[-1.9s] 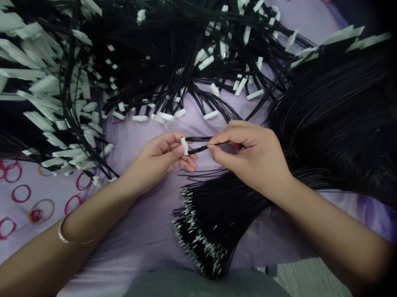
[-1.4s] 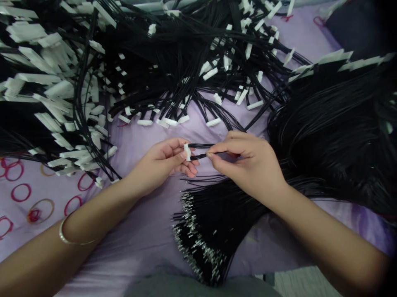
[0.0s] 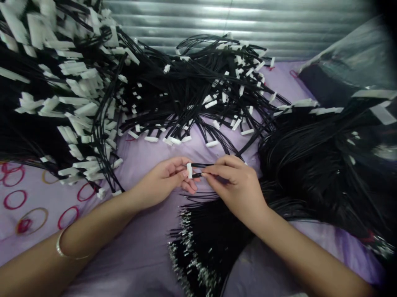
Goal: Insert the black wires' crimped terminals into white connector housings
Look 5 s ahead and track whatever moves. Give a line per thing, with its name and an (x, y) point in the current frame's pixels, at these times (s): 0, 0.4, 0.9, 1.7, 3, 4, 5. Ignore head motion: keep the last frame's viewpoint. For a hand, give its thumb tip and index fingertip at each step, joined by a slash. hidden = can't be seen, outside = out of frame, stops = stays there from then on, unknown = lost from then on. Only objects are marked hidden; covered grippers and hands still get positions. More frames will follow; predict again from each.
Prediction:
white connector housing with black wires: (190, 171) (190, 170) (192, 170) (195, 177) (194, 183) (186, 191) (189, 187)
left hand: (194, 172)/(197, 172) (195, 171)/(198, 169) (198, 174)/(201, 171) (203, 183)/(199, 183) (203, 187)/(200, 185) (195, 191)/(197, 188) (195, 192)/(197, 181)
right hand: (207, 173)/(202, 173) (208, 174)/(202, 173) (205, 175)/(200, 177) (210, 174)/(206, 178) (205, 182)/(202, 184) (199, 204)/(199, 208) (206, 183)/(203, 185)

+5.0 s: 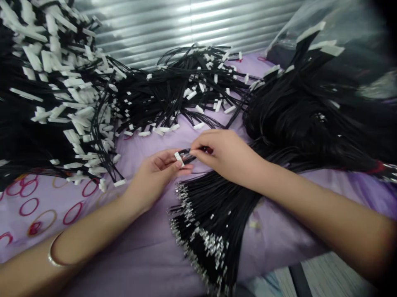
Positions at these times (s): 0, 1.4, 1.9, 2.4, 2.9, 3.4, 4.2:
white connector housing with black wires: (179, 159) (182, 163) (179, 164) (180, 165) stops
black wire with crimped terminal: (191, 153) (185, 170) (194, 161) (195, 164) (195, 166) stops
left hand: (185, 161)/(187, 154) (189, 168)/(193, 158) (186, 167)/(184, 156) (186, 169)/(189, 160) (186, 169)/(189, 160) (186, 169)/(187, 160) (189, 169)/(191, 161)
right hand: (193, 151)/(192, 155) (193, 166)/(187, 171) (200, 161)/(200, 166) (201, 164)/(199, 165) (203, 166)/(200, 168) (200, 165)/(198, 167) (195, 166)/(197, 172)

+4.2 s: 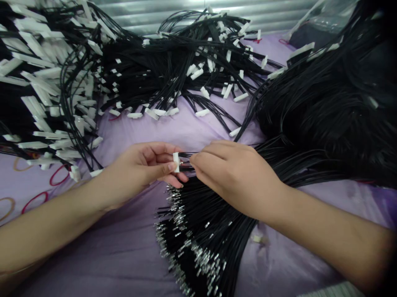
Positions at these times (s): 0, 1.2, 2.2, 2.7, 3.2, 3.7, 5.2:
black wire with crimped terminal: (190, 164) (186, 163) (187, 164) (188, 165) (198, 156) (203, 155) (191, 158)
left hand: (185, 166)/(189, 157) (184, 167)/(187, 157) (185, 170)/(188, 159) (190, 177)/(187, 167) (184, 164)/(187, 153) (184, 165)/(188, 159) (182, 164)/(187, 157)
right hand: (193, 163)/(195, 170) (193, 163)/(194, 163) (191, 164)/(191, 166) (191, 165)/(191, 167) (205, 156)/(197, 152) (211, 154)/(207, 156) (199, 159)/(195, 159)

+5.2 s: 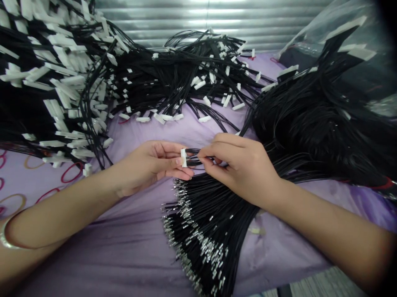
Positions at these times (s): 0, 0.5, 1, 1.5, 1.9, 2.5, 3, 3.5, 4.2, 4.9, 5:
white connector housing with black wires: (184, 158) (183, 158) (182, 160) (182, 161) (183, 163) (178, 144) (180, 149) (181, 151) (182, 151) (186, 160) (186, 160)
black wire with crimped terminal: (197, 158) (195, 156) (194, 159) (194, 160) (191, 163) hidden hidden hidden hidden hidden hidden
black wire with crimped terminal: hidden hidden hidden hidden hidden (190, 185) (201, 158) (195, 170) (199, 162) (201, 159) (201, 159)
left hand: (189, 163)/(193, 157) (189, 163)/(193, 157) (188, 166)/(194, 165) (186, 166)/(194, 164) (186, 167)/(193, 166) (183, 152)/(186, 143) (185, 152)/(189, 148) (188, 154)/(194, 151) (188, 155)/(193, 151) (193, 165)/(200, 160) (192, 165)/(200, 160)
right hand: (204, 158)/(200, 159) (203, 157)/(199, 157) (203, 161)/(197, 158) (205, 162)/(195, 159) (200, 165)/(192, 165) (197, 184)/(191, 183) (210, 161)/(200, 160) (204, 174)/(197, 170) (204, 162)/(201, 167) (211, 159)/(208, 165) (210, 159)/(208, 165)

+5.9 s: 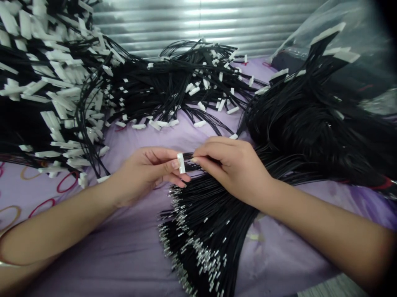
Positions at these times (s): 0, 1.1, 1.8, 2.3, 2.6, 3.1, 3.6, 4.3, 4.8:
white connector housing with black wires: (181, 163) (174, 153) (179, 162) (177, 160) (176, 158) (174, 151) (173, 152) (176, 155) (177, 162)
black wire with crimped terminal: hidden hidden hidden hidden hidden hidden (190, 178) (201, 161) (197, 162)
left hand: (185, 165)/(191, 164) (177, 155)/(181, 153) (181, 163)/(187, 163) (181, 161)/(186, 160) (179, 160)/(184, 157) (174, 152)/(177, 151) (175, 154)/(177, 150) (179, 158)/(186, 155) (182, 161)/(189, 162)
right hand: (197, 158)/(194, 163) (191, 200)/(193, 201) (200, 181)/(196, 184) (202, 164)/(199, 172) (192, 179)/(194, 183) (192, 183)/(185, 175) (198, 177)/(197, 180) (211, 163)/(207, 170) (206, 161)/(203, 168)

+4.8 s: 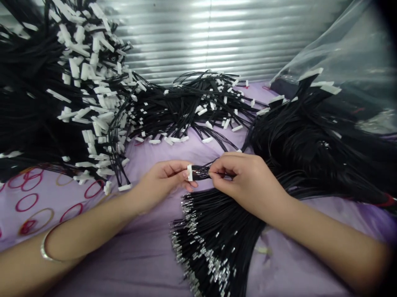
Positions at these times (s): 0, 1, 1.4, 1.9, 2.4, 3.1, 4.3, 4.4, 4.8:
white connector housing with black wires: (190, 172) (192, 174) (192, 174) (193, 174) (194, 176) (192, 169) (189, 187) (189, 190) (188, 186)
left hand: (194, 171)/(200, 173) (196, 176)/(200, 174) (196, 175)/(200, 173) (197, 178)/(199, 177) (198, 180)/(201, 180) (195, 170)/(201, 156) (199, 187)/(194, 188) (198, 194)/(194, 194) (195, 189)/(193, 188)
right hand: (216, 172)/(213, 179) (208, 173)/(208, 173) (205, 174)/(208, 177) (205, 174)/(207, 175) (204, 175)/(204, 179) (212, 179)/(205, 173) (221, 222)/(218, 231) (220, 228)/(212, 230) (211, 213)/(210, 221)

